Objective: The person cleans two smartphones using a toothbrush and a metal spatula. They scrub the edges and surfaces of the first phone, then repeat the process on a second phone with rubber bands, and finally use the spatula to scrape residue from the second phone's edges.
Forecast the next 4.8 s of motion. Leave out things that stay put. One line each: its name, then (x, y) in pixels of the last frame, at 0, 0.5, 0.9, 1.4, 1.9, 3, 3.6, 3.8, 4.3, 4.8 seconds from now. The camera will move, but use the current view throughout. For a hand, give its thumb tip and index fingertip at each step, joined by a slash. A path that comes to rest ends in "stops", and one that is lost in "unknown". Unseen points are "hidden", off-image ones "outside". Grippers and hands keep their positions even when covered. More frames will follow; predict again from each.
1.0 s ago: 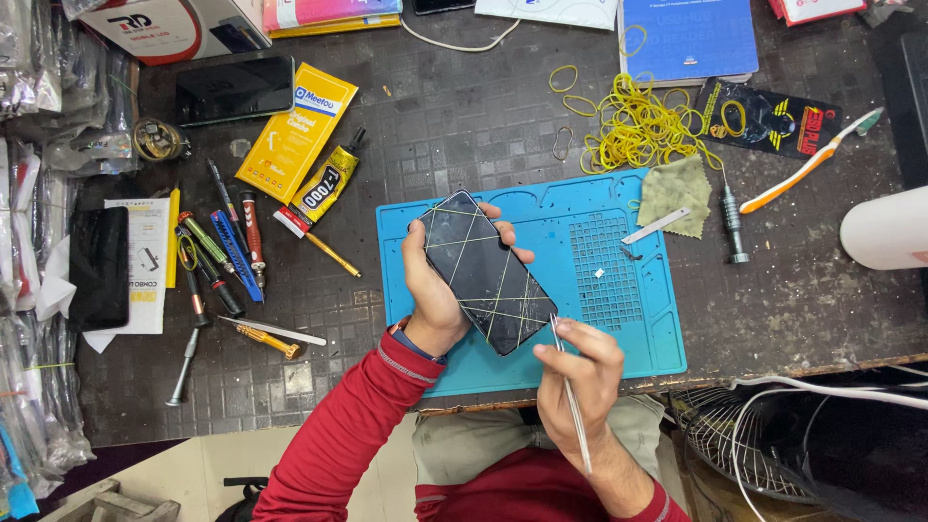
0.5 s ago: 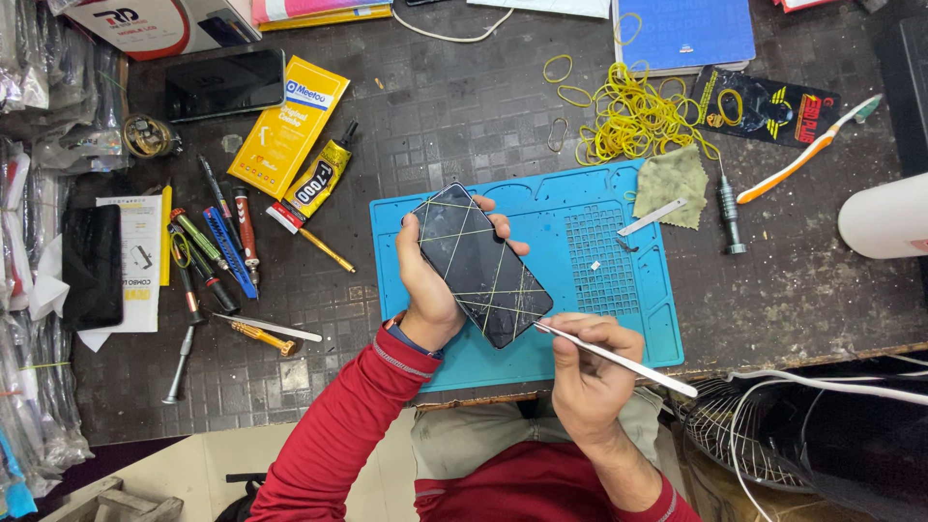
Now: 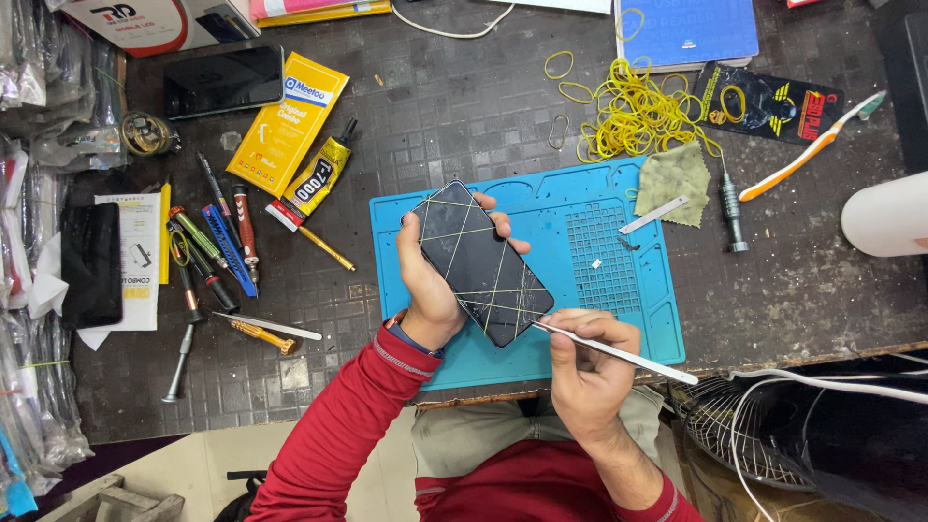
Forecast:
black smartphone wrapped in rubber bands: (481, 262) (478, 263) (479, 263) (480, 263) (480, 262) (555, 297) (567, 266) (554, 296) (528, 288) (529, 290)
long metal tweezers: (616, 352) (606, 370) (592, 386) (594, 385) (647, 379) (695, 284) (663, 253) (618, 225) (619, 220) (602, 222)
left hand: (407, 206)/(489, 204) (407, 207)/(486, 204) (412, 208)/(485, 204) (413, 207)/(491, 199) (410, 214)/(475, 193) (511, 262)/(548, 277) (526, 276)/(547, 262) (530, 265)/(529, 296) (509, 243)/(516, 216) (510, 246)/(517, 218)
right hand: (554, 336)/(584, 328) (545, 340)/(579, 339) (542, 347)/(573, 353) (544, 351)/(580, 355) (602, 352)/(584, 339) (643, 294)/(628, 284) (611, 276)/(610, 267) (581, 268)/(568, 255) (577, 251)/(584, 241) (569, 255)/(573, 251)

